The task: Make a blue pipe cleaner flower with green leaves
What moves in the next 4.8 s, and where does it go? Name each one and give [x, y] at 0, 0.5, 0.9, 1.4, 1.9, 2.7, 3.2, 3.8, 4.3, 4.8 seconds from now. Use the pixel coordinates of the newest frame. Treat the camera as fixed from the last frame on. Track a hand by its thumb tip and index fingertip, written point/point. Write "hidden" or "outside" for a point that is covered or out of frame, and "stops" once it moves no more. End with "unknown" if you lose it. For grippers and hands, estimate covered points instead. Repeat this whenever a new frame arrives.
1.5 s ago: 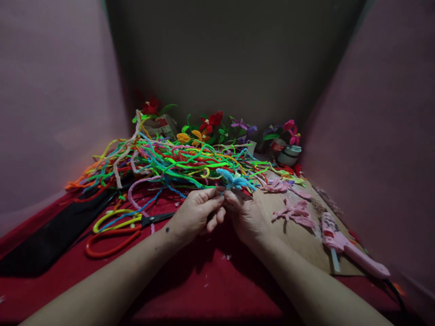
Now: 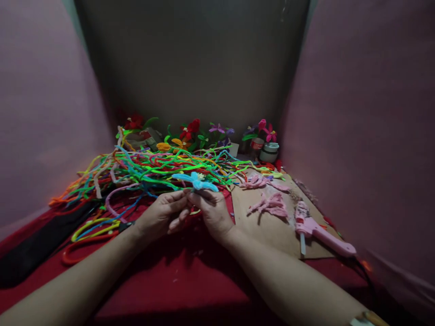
blue pipe cleaner flower: [196, 182] [193, 183] [194, 184] [196, 183] [197, 184] [205, 183] [197, 181] [201, 182] [202, 183] [198, 183]
left hand: [189, 198]/[193, 201] [181, 198]/[188, 203] [187, 201]/[188, 205] [190, 196]/[190, 205] [185, 198]/[190, 203] [193, 197]/[196, 205] [183, 199]/[185, 204] [193, 201]/[194, 210] [193, 197]/[194, 207] [189, 195]/[189, 205]

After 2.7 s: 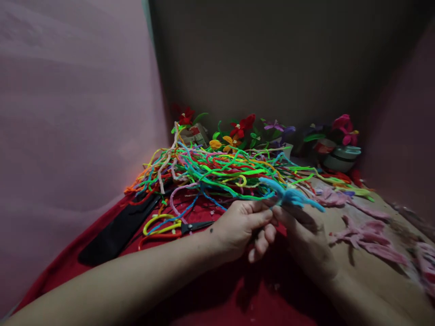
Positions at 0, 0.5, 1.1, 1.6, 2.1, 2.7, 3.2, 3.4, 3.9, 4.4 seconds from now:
blue pipe cleaner flower: [287, 196] [290, 196] [281, 194] [287, 196] [283, 196] [277, 193] [280, 197] [279, 196] stops
left hand: [275, 213]/[277, 223] [277, 220]/[277, 225] [271, 217]/[269, 227] [274, 213]/[272, 224] [271, 210]/[268, 222] [268, 209]/[265, 221] [269, 215]/[271, 225] [272, 220]/[265, 225] [270, 209]/[267, 216] [266, 213]/[269, 221]

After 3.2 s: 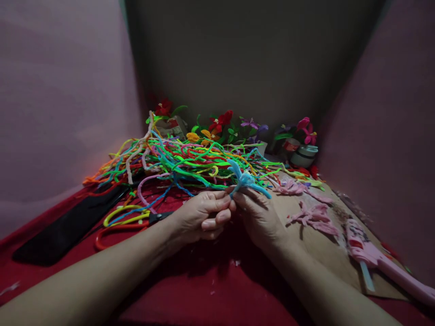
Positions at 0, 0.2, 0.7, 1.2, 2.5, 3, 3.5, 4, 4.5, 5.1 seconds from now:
left hand: [233, 199]/[234, 208] [235, 204]/[230, 209] [234, 194]/[232, 201] [230, 197]/[232, 204] [231, 199]/[230, 209] [231, 197]/[232, 205] [226, 188]/[235, 211] [232, 208]/[235, 210] [228, 213]/[235, 214] [231, 213]/[235, 219]

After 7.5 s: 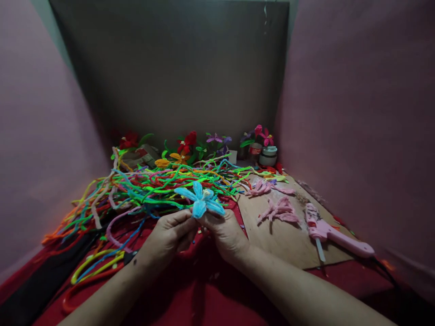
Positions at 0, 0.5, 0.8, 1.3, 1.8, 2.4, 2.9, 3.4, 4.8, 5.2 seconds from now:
left hand: [198, 218]/[194, 231] [203, 221]/[201, 229] [198, 224]/[200, 226] [197, 215]/[195, 230] [202, 218]/[202, 227] [200, 218]/[196, 229] [196, 217]/[196, 225] [198, 222]/[199, 224] [197, 217]/[197, 227] [197, 218]/[204, 218]
right hand: [197, 216]/[197, 221] [204, 210]/[198, 215] [200, 213]/[199, 217] [201, 212]/[194, 217] [200, 215]/[201, 222] [198, 218]/[197, 225] [199, 215]/[193, 213] [200, 217]/[196, 218] [200, 216]/[194, 216] [198, 218]/[192, 217]

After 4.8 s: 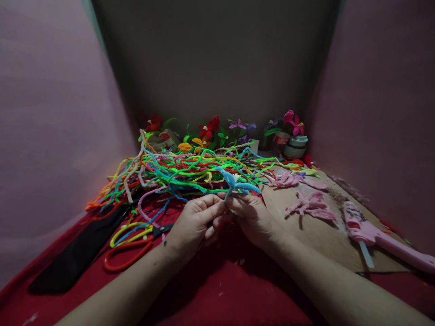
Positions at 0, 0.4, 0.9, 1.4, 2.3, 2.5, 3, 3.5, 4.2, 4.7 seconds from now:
blue pipe cleaner flower: [233, 186] [232, 184] [233, 190] [243, 182] [238, 187] [243, 181] [239, 182] [237, 179] [241, 185] [241, 187]
left hand: [227, 200]/[226, 210] [226, 201]/[232, 202] [230, 209]/[230, 215] [213, 192]/[215, 193] [212, 191]/[219, 202] [220, 194]/[220, 194] [228, 208]/[230, 204] [230, 199]/[227, 208] [227, 205]/[229, 211] [224, 206]/[227, 215]
right hand: [229, 199]/[222, 199] [228, 201]/[220, 200] [231, 201]/[227, 206] [237, 191]/[237, 193] [232, 198]/[235, 200] [238, 190]/[236, 192] [233, 195]/[231, 192] [229, 197]/[223, 196] [233, 204]/[226, 197] [228, 202]/[225, 198]

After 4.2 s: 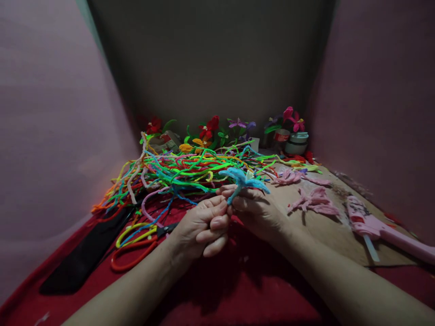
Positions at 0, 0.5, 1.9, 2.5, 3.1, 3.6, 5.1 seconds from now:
left hand: [228, 203]/[231, 208] [226, 204]/[229, 212] [225, 203]/[231, 205] [231, 199]/[230, 211] [229, 199]/[231, 213] [227, 212]/[229, 207] [226, 206]/[228, 208]
right hand: [234, 201]/[227, 195] [230, 199]/[227, 196] [228, 197]/[222, 195] [230, 195]/[223, 192] [232, 198]/[226, 193] [228, 198]/[228, 204] [229, 199]/[229, 194]

